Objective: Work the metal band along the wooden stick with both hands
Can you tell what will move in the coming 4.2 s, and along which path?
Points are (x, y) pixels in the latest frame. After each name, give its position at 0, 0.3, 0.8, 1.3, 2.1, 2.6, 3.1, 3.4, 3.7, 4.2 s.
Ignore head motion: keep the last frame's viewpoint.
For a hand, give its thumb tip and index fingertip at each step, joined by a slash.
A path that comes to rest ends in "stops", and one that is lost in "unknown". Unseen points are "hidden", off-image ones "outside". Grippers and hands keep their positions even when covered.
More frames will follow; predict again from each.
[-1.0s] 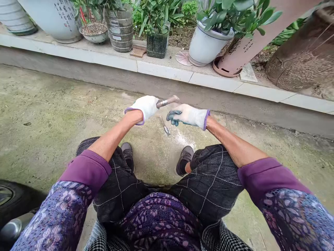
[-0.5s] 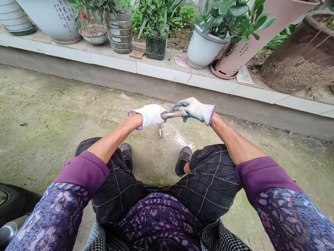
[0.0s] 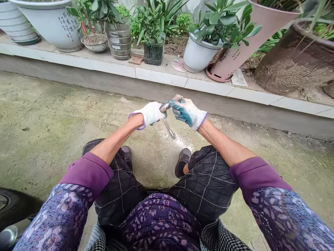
wooden stick with metal band: (167, 105) (165, 99) (164, 127) (164, 124) (160, 111) (170, 125) (161, 128) (164, 117) (159, 124) (164, 117)
left hand: (164, 118)/(164, 116) (160, 117)/(158, 117) (149, 126)/(150, 124) (147, 122)/(148, 122) (149, 117)/(147, 117) (156, 126)/(155, 126) (146, 127)/(147, 127) (154, 123)/(152, 121) (146, 123)/(146, 123) (154, 125)/(152, 124)
right hand: (168, 101)/(173, 104) (167, 100)/(168, 106) (174, 117)/(173, 119) (171, 121)/(168, 124) (164, 135)/(161, 138) (175, 119)/(171, 121) (173, 118)/(168, 119) (168, 132)/(166, 133) (166, 131)/(162, 132) (165, 130)/(163, 132)

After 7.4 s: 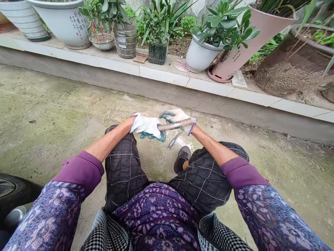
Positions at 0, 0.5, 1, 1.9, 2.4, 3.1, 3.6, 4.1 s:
wooden stick with metal band: hidden (159, 121) (164, 110) (163, 113) (168, 126) (169, 104) (168, 109) (172, 97)
right hand: (164, 119)/(162, 120) (169, 123)/(164, 125) (166, 126)/(163, 128) (168, 126)/(166, 128) (172, 119)/(169, 121) (166, 104)/(168, 107) (167, 111)/(168, 115) (180, 105)/(179, 100)

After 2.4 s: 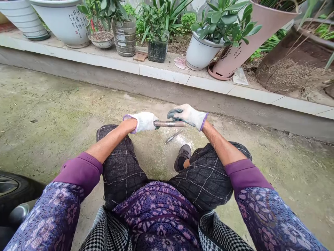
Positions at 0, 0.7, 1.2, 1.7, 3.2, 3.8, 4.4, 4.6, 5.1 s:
wooden stick with metal band: (168, 124) (168, 102) (168, 107) (172, 95) (176, 118) (172, 126) (176, 102) (172, 121) (175, 109)
left hand: (157, 129)/(156, 129) (173, 109)/(172, 103) (167, 99)/(166, 100) (168, 103)/(172, 104) (169, 124)/(169, 126) (164, 124)/(167, 123) (169, 119)/(172, 119) (165, 123)/(169, 123) (169, 121)/(173, 121)
right hand: (172, 117)/(169, 120) (166, 102)/(168, 105) (167, 109)/(168, 113) (179, 103)/(179, 98) (180, 121)/(182, 120) (177, 130)/(177, 133) (179, 107)/(179, 110) (176, 124)/(175, 126) (178, 114)/(179, 115)

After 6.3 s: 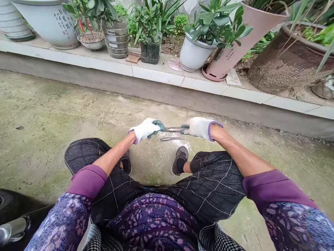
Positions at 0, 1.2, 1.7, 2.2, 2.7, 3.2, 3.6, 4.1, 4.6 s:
wooden stick with metal band: (176, 130) (170, 109) (165, 121) (170, 110) (169, 111) (174, 123) (168, 119) (166, 118) (173, 121)
left hand: (162, 130)/(164, 129) (168, 126)/(172, 125) (163, 113)/(168, 110) (164, 129)/(168, 127) (162, 127)/(166, 126) (165, 130)/(165, 130) (163, 117)/(167, 113) (162, 130)/(165, 131) (167, 128)/(168, 129)
right hand: (182, 133)/(185, 133) (175, 115)/(175, 115) (170, 124)/(170, 121) (173, 117)/(173, 118) (173, 117)/(173, 118) (179, 126)/(180, 125) (172, 123)/(174, 121) (170, 125)/(170, 127) (178, 123)/(179, 122)

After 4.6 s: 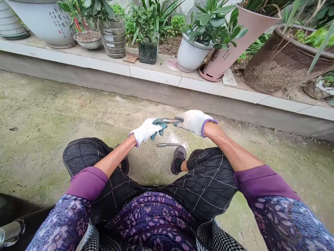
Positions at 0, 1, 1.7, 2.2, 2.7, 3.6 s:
wooden stick with metal band: (171, 121) hidden (164, 116) (162, 117) (167, 133) (171, 123)
left hand: (165, 128)/(166, 129) (165, 130)/(165, 132) (160, 117)/(165, 116) (159, 128)/(162, 128) (164, 138)/(164, 138) (163, 128)/(163, 130)

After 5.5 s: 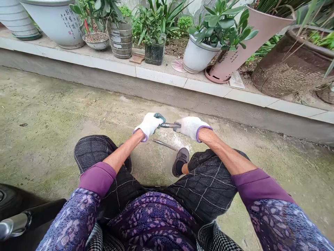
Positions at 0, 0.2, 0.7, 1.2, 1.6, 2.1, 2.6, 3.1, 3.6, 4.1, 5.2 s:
wooden stick with metal band: (170, 125) (176, 118) (171, 113) (171, 113) (172, 112) (163, 118) (164, 114) (163, 112) (163, 114) (164, 108) (154, 108)
left hand: (163, 123)/(164, 123) (170, 124)/(171, 125) (170, 127)/(174, 126) (162, 134)/(163, 135) (166, 121)/(168, 120) (164, 125)/(162, 124) (160, 112)/(155, 117) (164, 114)/(159, 116) (168, 116)/(163, 120) (167, 111)/(167, 112) (153, 118)/(153, 115)
right hand: (175, 130)/(177, 128) (179, 124)/(181, 122) (174, 120)/(176, 120) unknown

